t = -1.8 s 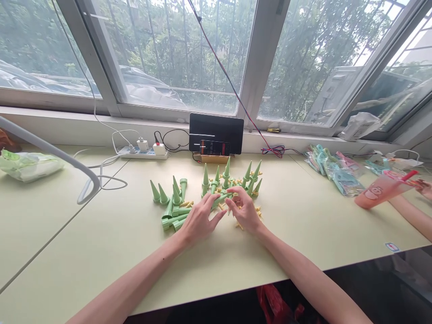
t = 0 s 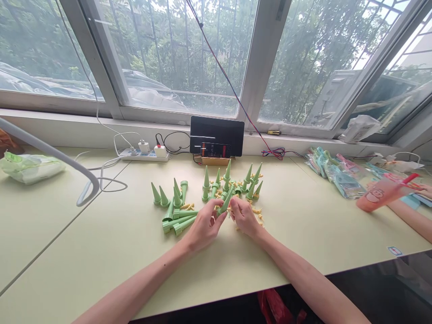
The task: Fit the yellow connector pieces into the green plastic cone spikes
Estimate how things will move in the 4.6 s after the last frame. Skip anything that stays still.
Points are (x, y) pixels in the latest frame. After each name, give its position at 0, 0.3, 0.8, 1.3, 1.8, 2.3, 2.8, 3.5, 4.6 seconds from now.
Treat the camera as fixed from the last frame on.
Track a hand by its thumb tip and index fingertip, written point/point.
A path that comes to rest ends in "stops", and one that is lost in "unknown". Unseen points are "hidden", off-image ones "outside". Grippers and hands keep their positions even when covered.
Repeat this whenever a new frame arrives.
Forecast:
green plastic cone spike: (225, 204) (226, 207) (227, 211) (227, 214) (227, 216) stops
left hand: (225, 214)/(225, 207) (227, 216)/(226, 210) (227, 215)/(223, 217) (229, 217)/(223, 223) (228, 222)/(231, 219) (229, 221)/(230, 216) (230, 217)/(224, 221) (228, 211)/(219, 221) (228, 217)/(224, 223)
right hand: (231, 199)/(233, 213) (232, 200)/(235, 217) (231, 201)/(238, 218) (230, 202)/(240, 216) (228, 203)/(239, 217) (227, 204)/(238, 217) (228, 203)/(240, 216) (230, 202)/(224, 205) (225, 203)/(217, 200)

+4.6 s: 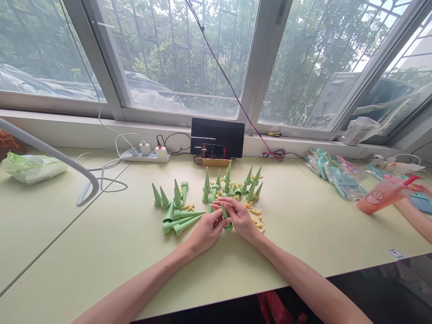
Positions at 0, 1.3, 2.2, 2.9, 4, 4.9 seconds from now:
green plastic cone spike: (226, 219) (237, 238) (237, 235) (237, 235) (236, 233) (222, 214)
yellow connector piece: hidden (245, 239) (245, 235) (245, 237) (245, 235) (230, 214)
left hand: (229, 218)/(224, 225) (242, 243)/(233, 251) (241, 238)/(238, 245) (243, 239)/(241, 245) (240, 237)/(239, 243) (227, 210)/(224, 217)
right hand: (225, 204)/(217, 201) (249, 190)/(218, 191) (239, 199)/(214, 196) (237, 197)/(213, 198) (236, 196)/(212, 198) (233, 197)/(226, 196)

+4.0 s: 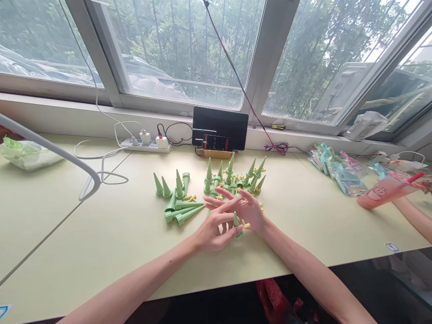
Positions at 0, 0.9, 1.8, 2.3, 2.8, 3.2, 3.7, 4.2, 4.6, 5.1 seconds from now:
green plastic cone spike: (237, 224) (224, 205) (215, 201) (214, 204) (213, 208) (213, 211) (214, 210) (215, 210) (216, 208) (217, 201)
yellow connector piece: (246, 226) (231, 205) (222, 200) (221, 203) (220, 208) (220, 212) (221, 212) stops
left hand: (241, 228)/(240, 234) (229, 202)/(226, 208) (219, 190)/(213, 203) (220, 190)/(215, 206) (222, 196)/(216, 209) (222, 197)/(215, 209) (222, 195)/(213, 208) (221, 195)/(213, 208) (219, 197)/(209, 209) (219, 200)/(209, 211)
right hand: (238, 187)/(213, 190) (235, 189)/(228, 187) (223, 203)/(220, 198) (223, 204)/(218, 204) (224, 208)/(217, 213) (222, 210)/(219, 219) (219, 214)/(225, 222) stops

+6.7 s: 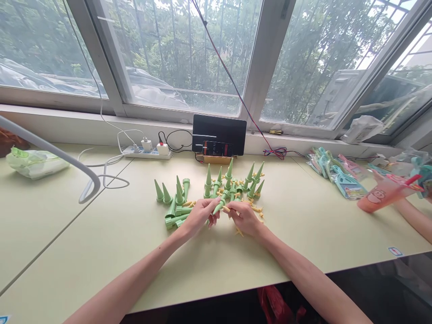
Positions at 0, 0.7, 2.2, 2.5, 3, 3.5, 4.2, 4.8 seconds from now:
left hand: (223, 199)/(218, 216) (223, 200)/(223, 213) (223, 206)/(223, 211) (222, 205)/(221, 212) (221, 205)/(223, 208) (221, 204)/(219, 213) (225, 204)/(219, 217) (225, 205)/(220, 218)

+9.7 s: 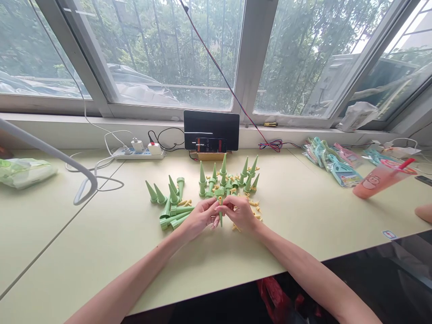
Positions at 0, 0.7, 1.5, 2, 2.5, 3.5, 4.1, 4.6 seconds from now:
green plastic cone spike: (221, 212) (218, 205) (217, 220) (217, 220) (217, 211) (217, 215) (215, 214) (215, 218)
yellow connector piece: (221, 200) (223, 208) (222, 212) stops
yellow connector piece: (235, 229) (235, 229) (235, 229) (235, 229) (241, 220) stops
left hand: (222, 203)/(220, 212) (221, 211)/(217, 211) (219, 206)/(211, 218) (216, 208)/(218, 217) (234, 230)/(239, 229) (222, 211)/(227, 212) (220, 209)/(224, 210) (223, 207)/(218, 213)
right hand: (217, 206)/(225, 214) (235, 187)/(235, 199) (242, 183)/(241, 198) (245, 180)/(242, 192) (242, 184)/(247, 199) (238, 204)/(240, 207) (237, 209)/(237, 210) (233, 211)/(236, 211)

